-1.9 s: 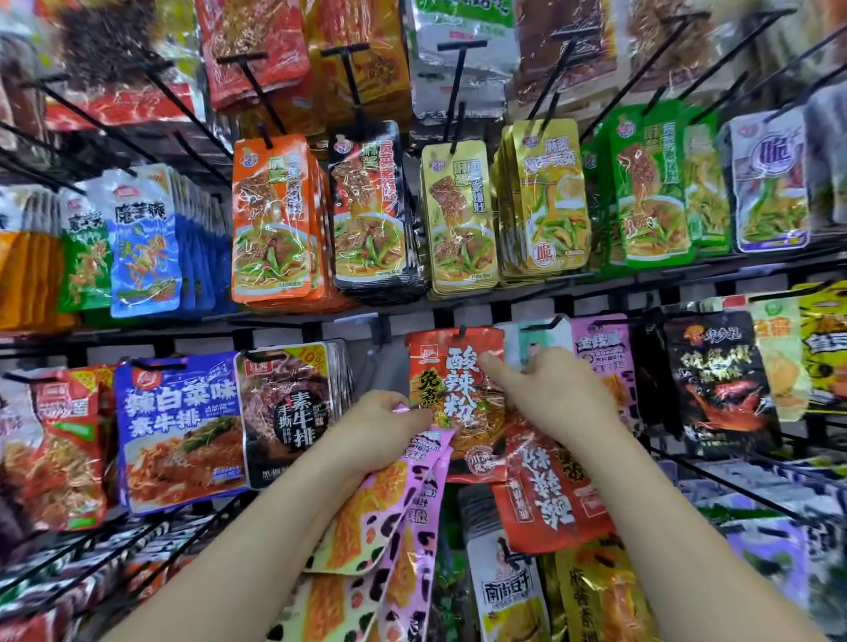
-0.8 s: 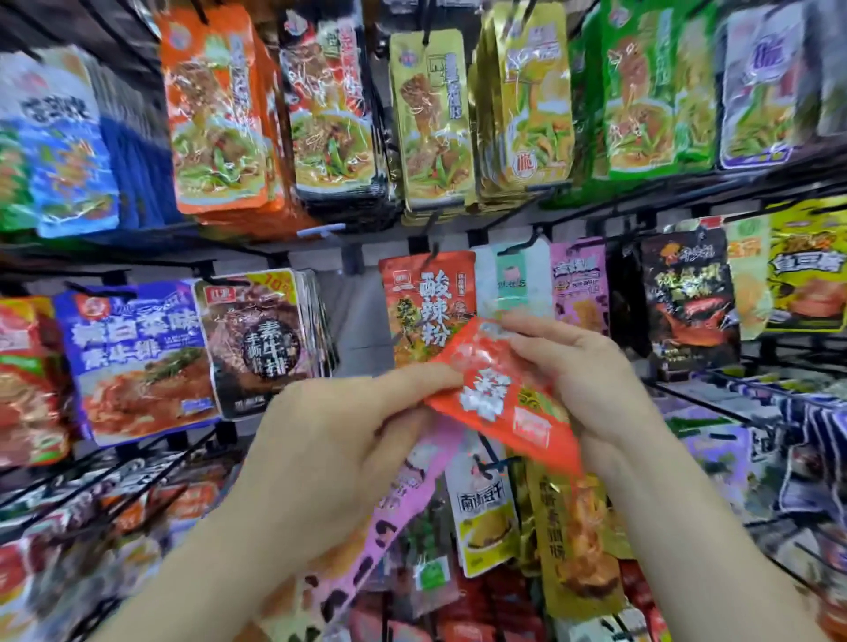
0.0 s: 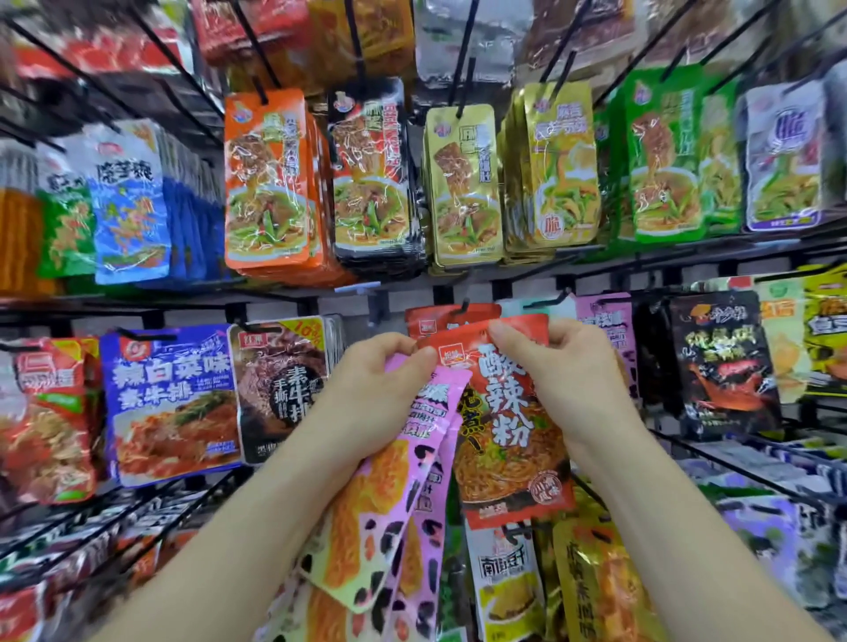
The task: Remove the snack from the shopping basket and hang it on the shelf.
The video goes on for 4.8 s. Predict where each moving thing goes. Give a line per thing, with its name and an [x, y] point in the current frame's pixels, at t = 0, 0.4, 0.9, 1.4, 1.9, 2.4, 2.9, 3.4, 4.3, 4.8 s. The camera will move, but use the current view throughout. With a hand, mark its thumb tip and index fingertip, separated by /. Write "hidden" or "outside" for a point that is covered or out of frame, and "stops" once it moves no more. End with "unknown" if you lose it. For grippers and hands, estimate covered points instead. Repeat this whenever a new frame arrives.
red hot-and-sour noodle packet: [506, 421] [492, 387] [471, 385] [461, 374] [470, 365] stops
pink snack packet: [384, 483] [391, 436] [382, 507] [375, 495] [399, 511] [448, 461] [369, 442] [406, 473] [624, 518] [771, 397]
pink snack packet: [331, 616] [364, 563] [346, 579] [331, 591] outside outside [448, 559] [466, 472] [815, 528] outside
pink snack packet: [423, 556] [435, 518] [417, 555] [412, 555] [453, 551] [509, 494] [494, 571] outside [711, 470] [831, 334]
left hand: [433, 344]/[432, 370] [419, 311]/[425, 334] [430, 373]/[426, 400] [420, 372]/[426, 384] [401, 357]/[405, 375] [442, 407]/[418, 390] [347, 384]/[331, 387] [391, 425]/[369, 340] [591, 407]/[583, 400] [728, 285]/[738, 300]
right hand: [488, 321]/[488, 335] [477, 288]/[476, 310] [473, 315]/[482, 311] [462, 353]/[499, 314] [399, 517]/[402, 444] [434, 535]/[443, 473] unknown

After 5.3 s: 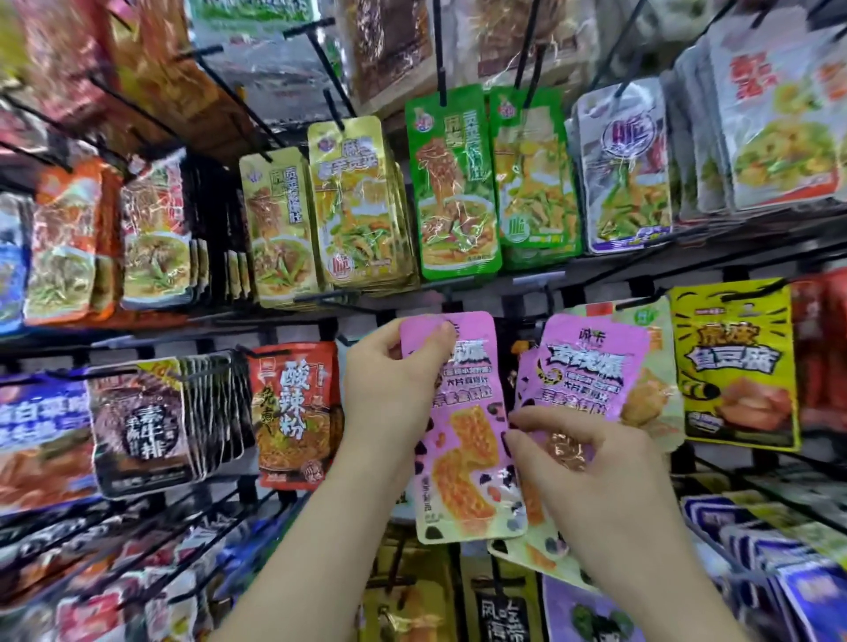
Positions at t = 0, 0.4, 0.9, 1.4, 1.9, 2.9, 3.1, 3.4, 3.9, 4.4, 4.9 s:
pink snack packet: [461, 426] [460, 436] [472, 401] [459, 408] hidden hidden hidden hidden hidden hidden hidden
pink snack packet: [580, 404] [575, 404] [580, 433] [543, 487] [469, 448] [459, 403] [458, 400] [458, 400] [458, 400] hidden hidden
pink snack packet: [528, 384] [524, 377] [575, 560] [608, 561] [572, 469] [600, 465] [567, 474] [563, 487] [503, 478] [478, 428] [470, 430]
left hand: [452, 322]/[458, 331] [455, 328]/[454, 310] [412, 375]/[426, 344] [477, 362]/[485, 353] [444, 332]/[442, 329] [444, 366]/[449, 321] [434, 376]/[439, 330] [461, 409]/[469, 397] [469, 406]/[468, 358] [446, 356]/[448, 308] [457, 379]/[448, 317]
right hand: [505, 432]/[501, 426] [501, 441]/[501, 423] [568, 454]/[575, 388] [527, 504]/[598, 348] [530, 471]/[504, 419] [573, 434]/[576, 384] [549, 437]/[542, 414] [542, 449]/[582, 364] [491, 455]/[487, 381] [466, 410]/[471, 328] [464, 447]/[481, 401]

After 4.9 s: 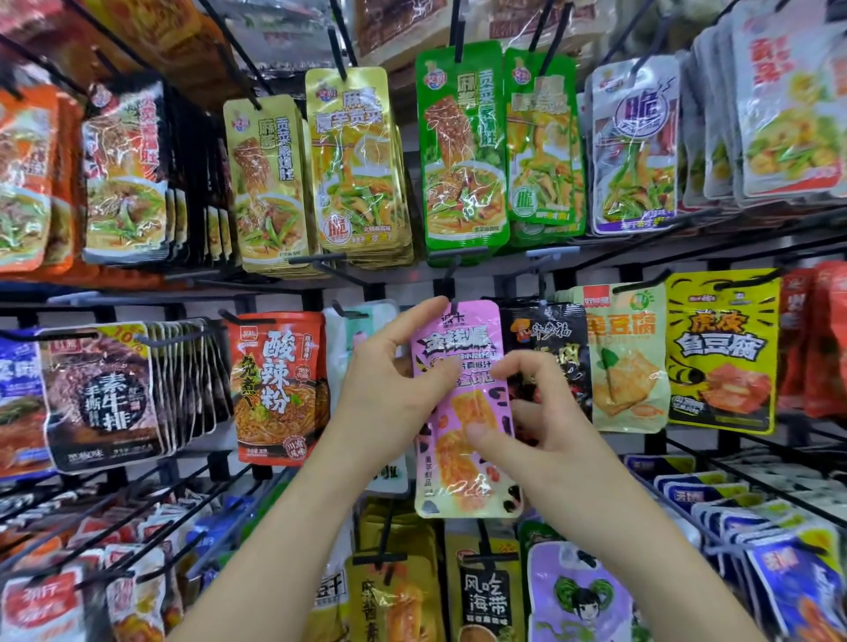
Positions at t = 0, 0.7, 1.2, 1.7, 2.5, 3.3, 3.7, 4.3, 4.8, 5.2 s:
pink snack packet: [463, 408] [457, 378] stops
left hand: [458, 355]/[451, 291] [445, 360]/[443, 289] [417, 489]/[444, 489] outside unknown
right hand: [466, 423]/[487, 377] [522, 447]/[517, 365] [552, 546]/[524, 539] unknown

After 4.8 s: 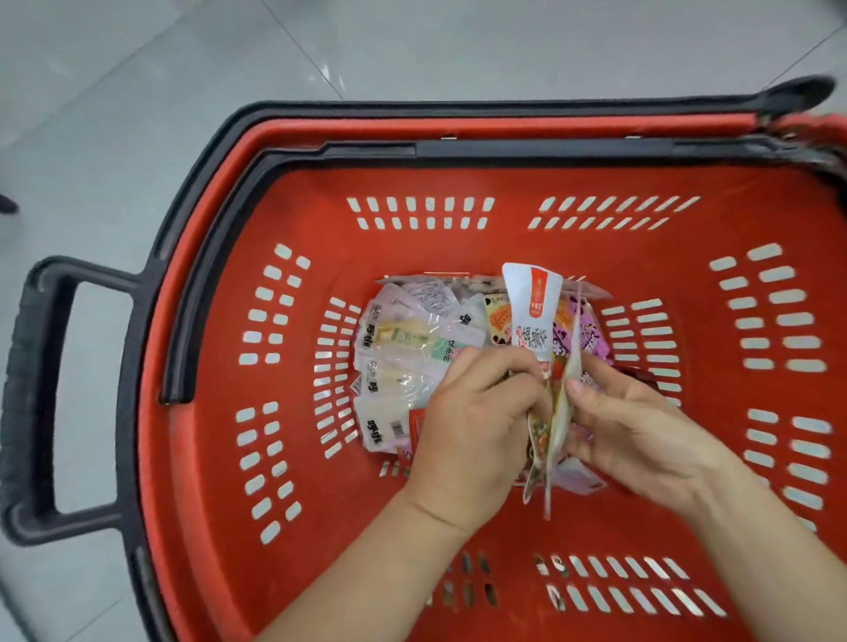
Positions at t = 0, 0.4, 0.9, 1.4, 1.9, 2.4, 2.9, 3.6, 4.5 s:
pink snack packet: [582, 331] [582, 331] [582, 331] [576, 306] hidden hidden hidden hidden hidden
translucent white and mint snack packet: [564, 397] [594, 383] [620, 430] [627, 436] outside hidden hidden hidden hidden
white noodle packet with red logo: [533, 357] [543, 394] [557, 428] [573, 410] [647, 204] hidden hidden hidden hidden
left hand: [523, 388]/[539, 407] [520, 385]/[550, 320] [533, 339]/[552, 330] [488, 323]/[524, 287] [695, 410]/[700, 362] unknown
right hand: [573, 391]/[531, 349] [578, 389]/[557, 345] [588, 431]/[588, 416] [599, 409]/[606, 419] [728, 351]/[715, 342] unknown

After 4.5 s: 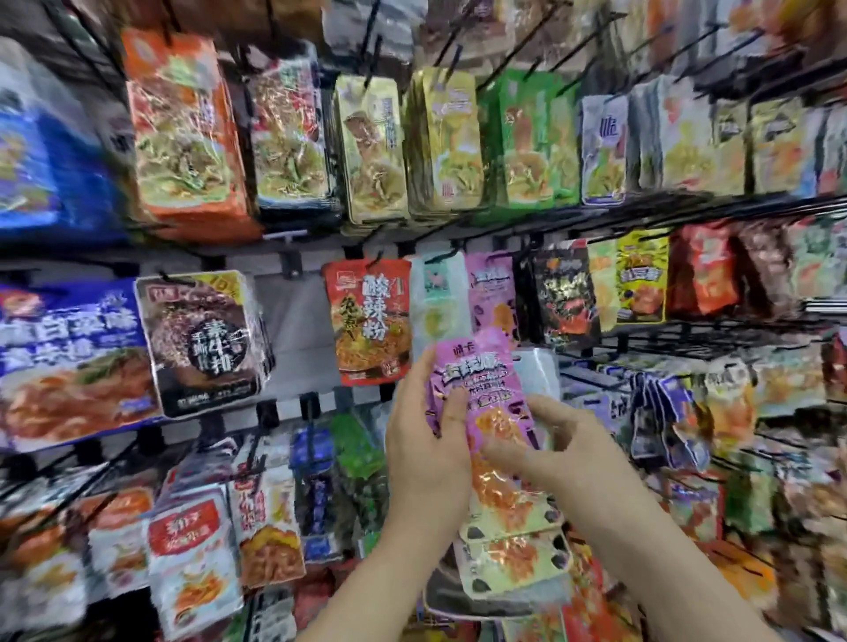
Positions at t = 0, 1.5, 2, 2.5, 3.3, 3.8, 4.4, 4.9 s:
pink snack packet: [490, 430] [528, 306] [563, 302] [557, 301] [559, 292] [557, 296] [518, 298] [564, 257]
pink snack packet: [513, 559] [611, 356] [616, 363] [619, 368] [628, 333] [630, 322] [640, 316] [608, 325]
translucent white and mint snack packet: [540, 384] [649, 329] [649, 337] [649, 343] [651, 310] [650, 302] [659, 310] [638, 348]
white noodle packet with red logo: [450, 589] [577, 411] [585, 413] [591, 415] [603, 387] [619, 376] [622, 375] [613, 406]
left hand: [464, 378]/[444, 336] [522, 280]/[521, 227] [542, 280]/[527, 230] [535, 278]/[535, 222] [531, 243]/[538, 237] [533, 236]/[539, 228] [484, 288]/[492, 254] [609, 322]/[584, 315]
right hand: [485, 437]/[507, 416] [595, 383]/[615, 311] unknown

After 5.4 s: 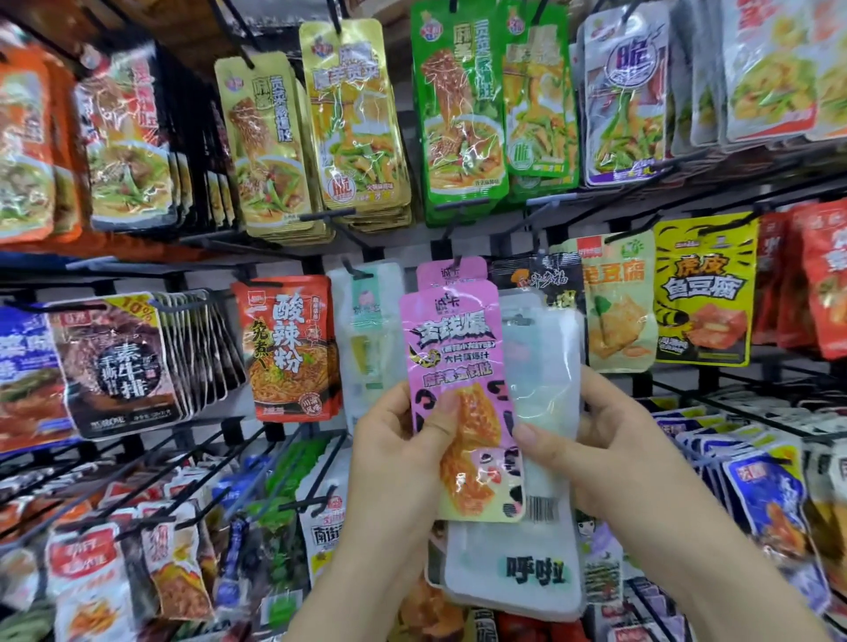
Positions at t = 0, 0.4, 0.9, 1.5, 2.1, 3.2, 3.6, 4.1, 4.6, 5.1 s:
pink snack packet: [463, 401] [349, 388] [403, 421] [480, 360] [479, 350] [454, 320] hidden hidden hidden hidden
translucent white and mint snack packet: [536, 463] [501, 470] [509, 463] [543, 446] [532, 452] [583, 443] [484, 446] [436, 435] [462, 412] [422, 491]
white noodle packet with red logo: [437, 556] [419, 516] [423, 584] [451, 504] [444, 484] [508, 450] [510, 453] [512, 455] [506, 520] [514, 483]
left hand: [464, 393]/[470, 370] [354, 383]/[342, 344] [403, 418]/[391, 309] [456, 252]/[455, 244] [457, 249]/[463, 238] [475, 348]/[484, 318] [505, 487]/[462, 398] [448, 458]/[396, 404] [458, 527]/[482, 432] [413, 358]/[378, 312]
right hand: [511, 432]/[501, 372] [511, 421]/[532, 374] [501, 428]/[472, 443] [490, 368]/[495, 372] [493, 360]/[516, 360] [556, 407]/[576, 394] [507, 423]/[506, 359] [484, 433]/[479, 421] [503, 413]/[496, 402] [461, 454]/[462, 399]

